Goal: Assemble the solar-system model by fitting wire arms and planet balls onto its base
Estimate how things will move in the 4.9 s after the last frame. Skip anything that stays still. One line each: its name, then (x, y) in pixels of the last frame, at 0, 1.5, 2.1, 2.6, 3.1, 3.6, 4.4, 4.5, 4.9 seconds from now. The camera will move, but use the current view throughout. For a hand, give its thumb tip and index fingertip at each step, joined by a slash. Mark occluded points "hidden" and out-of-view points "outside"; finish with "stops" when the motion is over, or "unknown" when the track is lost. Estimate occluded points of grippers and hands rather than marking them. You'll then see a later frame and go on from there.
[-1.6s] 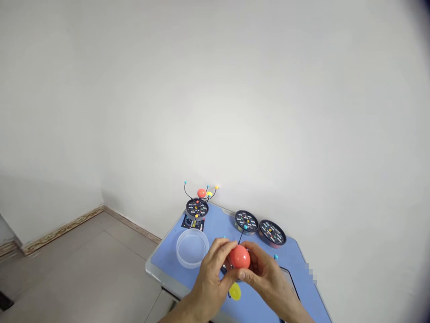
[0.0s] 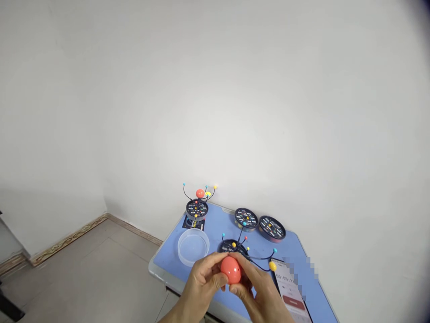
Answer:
red sun ball: (230, 270) (242, 258) (248, 230) (244, 230) (245, 234) (243, 236) stops
black model base with wire arms and planets: (232, 249) (232, 249) (232, 249) (230, 257) (231, 258) (236, 257) (237, 259) stops
left hand: (227, 272)/(233, 254) (236, 250)/(241, 237) (222, 232)/(225, 234) (222, 251)/(230, 241) (226, 257)/(235, 243) (232, 258)/(237, 243) (236, 252)/(241, 249) stops
right hand: (231, 285)/(226, 255) (246, 269)/(240, 243) (246, 233)/(243, 222) (242, 230)/(239, 224) (242, 236)/(239, 231) unknown

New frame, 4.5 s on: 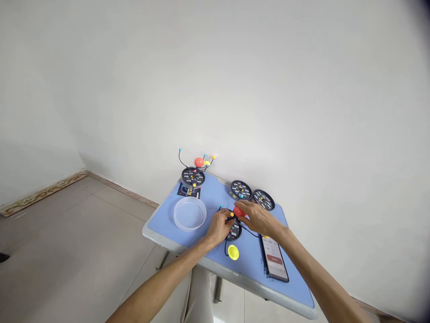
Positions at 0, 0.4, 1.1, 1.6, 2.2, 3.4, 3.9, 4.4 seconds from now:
left hand: (232, 220)/(238, 219) (232, 221)/(237, 220) (233, 220)/(238, 220) (234, 219)/(238, 221) (233, 221)/(238, 220) (234, 217)/(238, 221) (232, 218)/(236, 221) (235, 219)/(236, 208)

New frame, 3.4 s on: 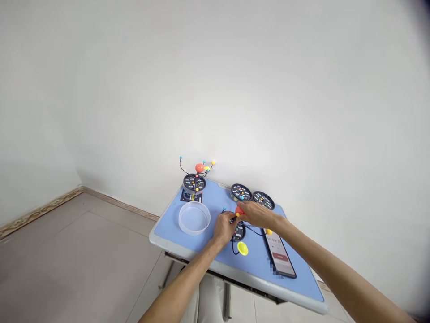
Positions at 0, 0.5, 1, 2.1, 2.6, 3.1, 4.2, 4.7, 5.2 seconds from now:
left hand: (237, 217)/(241, 221) (236, 219)/(240, 221) (239, 219)/(238, 208) (243, 213)/(242, 215) (240, 214)/(240, 212) (239, 217)/(241, 211) (218, 233)/(220, 231) (217, 225)/(219, 226) (218, 225)/(219, 221)
right hand: (240, 216)/(241, 214) (245, 218)/(240, 208) (245, 215)/(242, 212) (243, 215)/(240, 210) (238, 213)/(240, 209) (237, 214)/(239, 208) (267, 243)/(271, 254) (247, 238)/(243, 247) (246, 235)/(244, 242)

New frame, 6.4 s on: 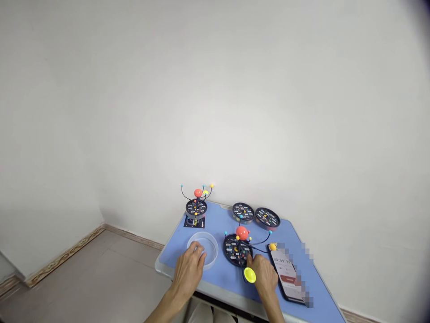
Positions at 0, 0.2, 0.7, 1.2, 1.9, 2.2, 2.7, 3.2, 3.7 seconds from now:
red sun ball: (242, 233) (242, 233) (242, 233) (242, 233) (242, 224) (227, 224) (203, 229) stops
black model base with wire arms and planets: (237, 249) (237, 249) (238, 249) (239, 249) (238, 240) (223, 242) (201, 248) stops
left hand: (202, 249)/(207, 251) (215, 222)/(215, 227) unknown
right hand: (252, 255)/(254, 263) (253, 256)/(254, 263) (253, 255)/(253, 264) (254, 255)/(254, 263) (254, 246)/(254, 255) (241, 244)/(241, 252) (220, 247)/(218, 253) stops

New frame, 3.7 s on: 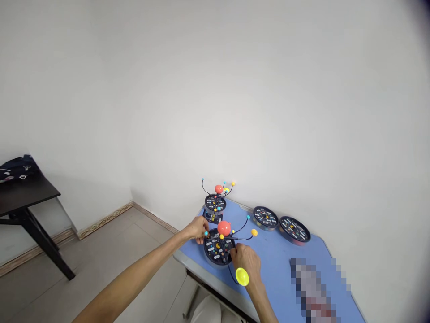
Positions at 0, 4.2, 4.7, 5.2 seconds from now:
red sun ball: (224, 228) (231, 223) (239, 219) (250, 208)
black model base with wire arms and planets: (219, 246) (226, 242) (235, 236) (245, 223)
black printed round base lid: (265, 216) (270, 222) (290, 228) (316, 237)
clear dish with planet parts: hidden (266, 233) (286, 240) (310, 250)
left hand: (208, 237)/(209, 234) (223, 248)/(207, 233) (234, 241)/(220, 229) (242, 230)/(232, 217)
right hand: (238, 248)/(236, 254) (271, 225)/(273, 225) unknown

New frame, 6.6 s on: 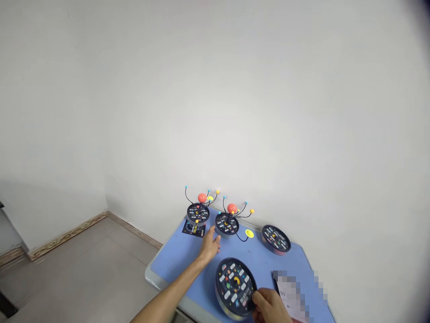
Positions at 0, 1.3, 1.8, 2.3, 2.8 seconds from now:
black printed round base lid: (236, 285) (200, 262) (198, 262) (199, 261) (211, 254)
clear dish with planet parts: (228, 310) hidden hidden hidden (198, 270)
left hand: (222, 233)/(216, 225) (195, 278)/(192, 240) (198, 281)/(193, 240) (196, 279)/(192, 239) (196, 291)/(192, 240)
right hand: (248, 294)/(251, 305) (191, 291)/(207, 243) (191, 292)/(201, 246) (194, 287)/(201, 249) (207, 266)/(208, 244)

